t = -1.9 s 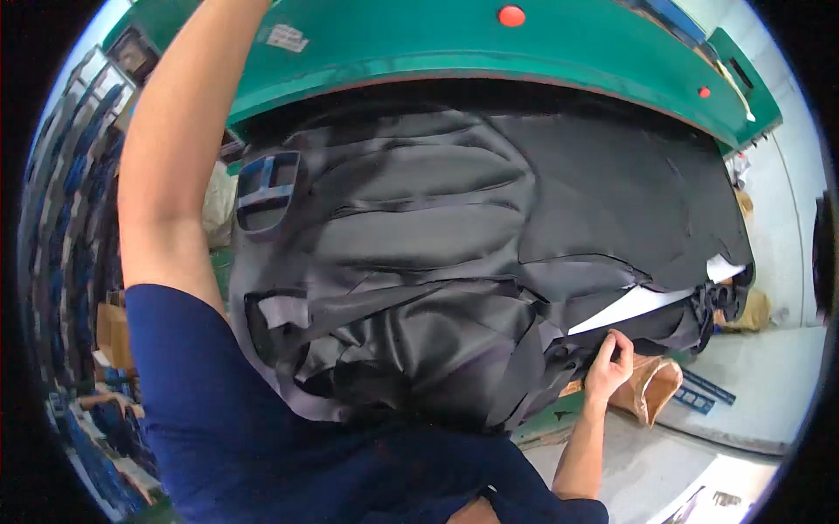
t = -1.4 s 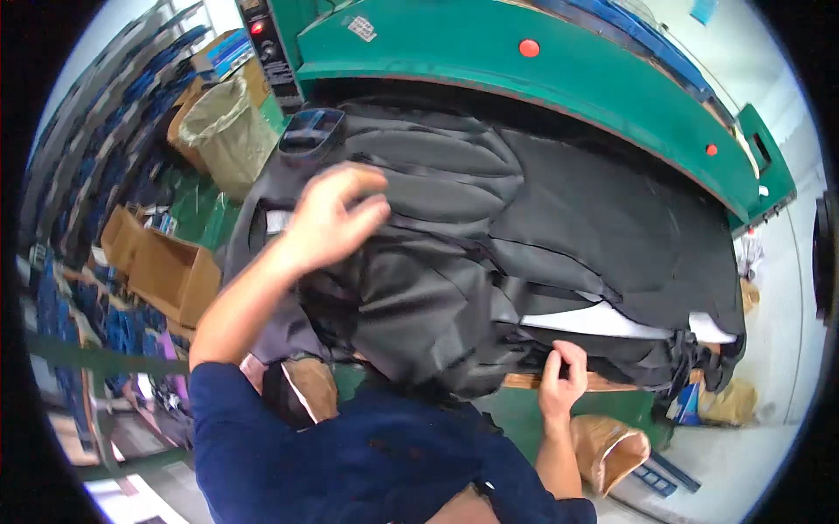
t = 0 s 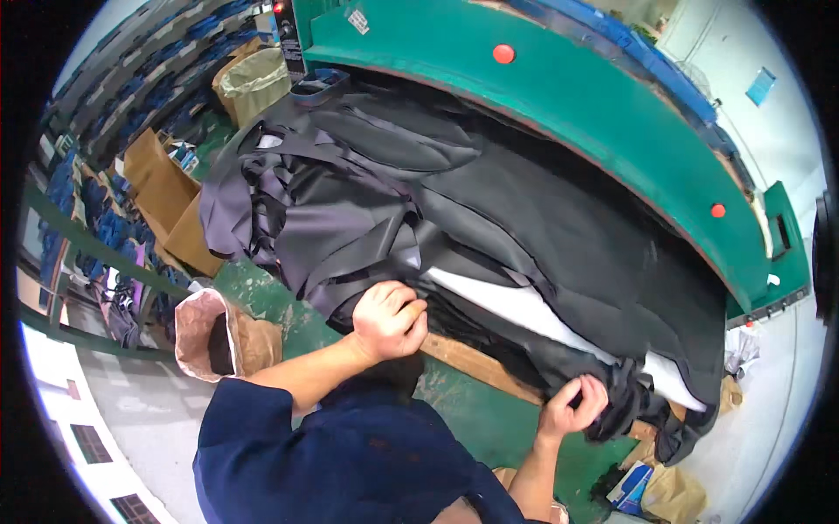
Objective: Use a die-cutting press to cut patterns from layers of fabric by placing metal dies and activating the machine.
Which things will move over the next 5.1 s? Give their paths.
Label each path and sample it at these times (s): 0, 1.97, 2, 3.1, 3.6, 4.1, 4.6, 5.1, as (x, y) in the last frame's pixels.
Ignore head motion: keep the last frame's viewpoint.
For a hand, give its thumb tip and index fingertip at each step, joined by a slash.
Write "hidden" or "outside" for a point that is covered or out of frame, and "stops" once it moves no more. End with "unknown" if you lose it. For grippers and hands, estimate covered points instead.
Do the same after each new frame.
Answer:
layered black fabric sheets: (459, 236) (502, 222) (502, 222) (443, 209) (464, 212) (467, 226) (434, 218) (434, 218)
sliding wooden cutting board: (478, 365) (490, 323) (490, 323) (538, 355) (543, 359) (541, 397) (471, 377) (471, 377)
left hand: (421, 313)/(421, 304) (491, 195)/(486, 182) (484, 207)/(479, 195) (479, 314)/(472, 303) (487, 294)/(481, 282) (474, 337)/(464, 325) (398, 305)/(416, 278) (299, 123)/(304, 119)
right hand: (581, 382)/(584, 378) (698, 242)/(694, 251) (696, 245)/(692, 252) (489, 314)/(493, 298) (494, 296)/(497, 290) (480, 341)/(483, 331) (458, 329)/(464, 302) (313, 111)/(316, 105)

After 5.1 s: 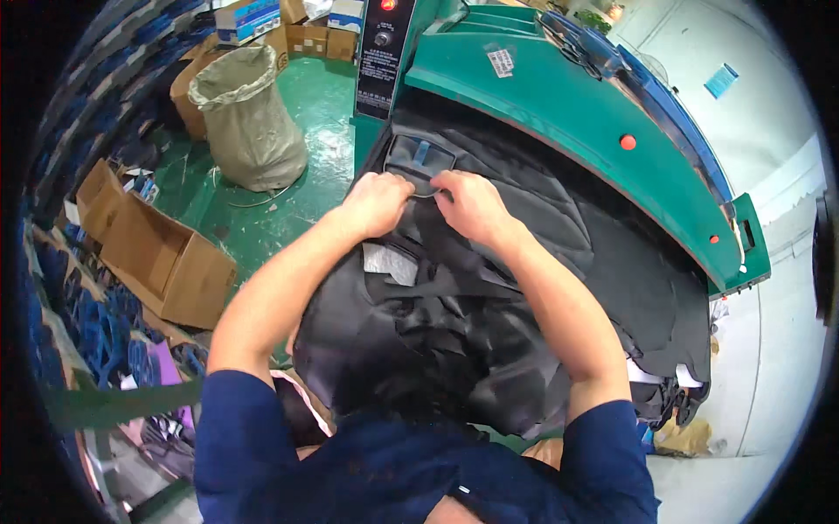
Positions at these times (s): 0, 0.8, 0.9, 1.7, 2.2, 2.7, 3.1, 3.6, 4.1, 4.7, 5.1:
small blue metal cutting die: (419, 162) (405, 144) (402, 139) (457, 131) (667, 209) (741, 227) (721, 202) (721, 201) hidden hidden hidden
layered black fabric sheets: (511, 288) (511, 288) (511, 288) (511, 288) (511, 288) (511, 288) (511, 288) (531, 291) (515, 301) (506, 303) (494, 295)
left hand: (400, 201)/(404, 194) (405, 205)/(411, 191) (405, 205)/(410, 188) (422, 188)/(426, 182) (622, 245)/(635, 237) (598, 295)/(619, 270) (516, 368)/(522, 343) (492, 352)/(476, 331) (397, 237)/(358, 227) (411, 213)/(399, 220) (388, 204)/(370, 206)
right hand: (439, 197)/(436, 186) (421, 169)/(427, 149) (422, 162)/(424, 145) (449, 196)/(464, 157) (628, 252)/(645, 243) (728, 241)/(734, 237) (719, 211)/(722, 205) (718, 210)/(728, 207) (673, 245)/(680, 228) (549, 257)/(550, 228) (495, 254)/(489, 225)

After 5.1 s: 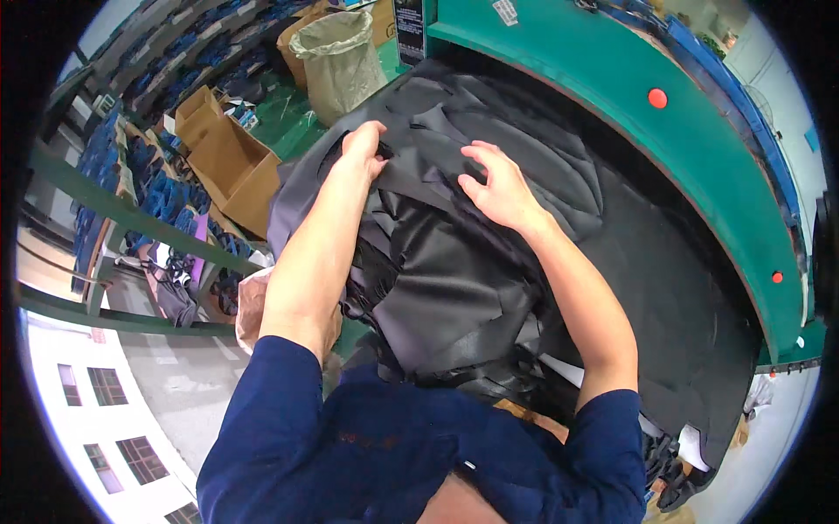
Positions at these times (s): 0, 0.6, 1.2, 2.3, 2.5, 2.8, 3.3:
stack of leaf-shaped black fabric cutouts: (452, 155) (482, 153) (454, 136) (702, 180) (668, 175) (245, 252) (247, 292)
left hand: (384, 125)/(378, 129) (407, 120)/(418, 129) (406, 106)/(429, 117) (403, 124)/(399, 127) (402, 146)/(358, 110) (304, 289)/(227, 252) (311, 384)/(302, 378)
right hand: (464, 180)/(466, 152) (443, 155)/(447, 139) (435, 143)/(463, 129) (759, 152)/(761, 139) (726, 128)/(715, 96) (226, 195)/(227, 149) (250, 280)/(248, 264)

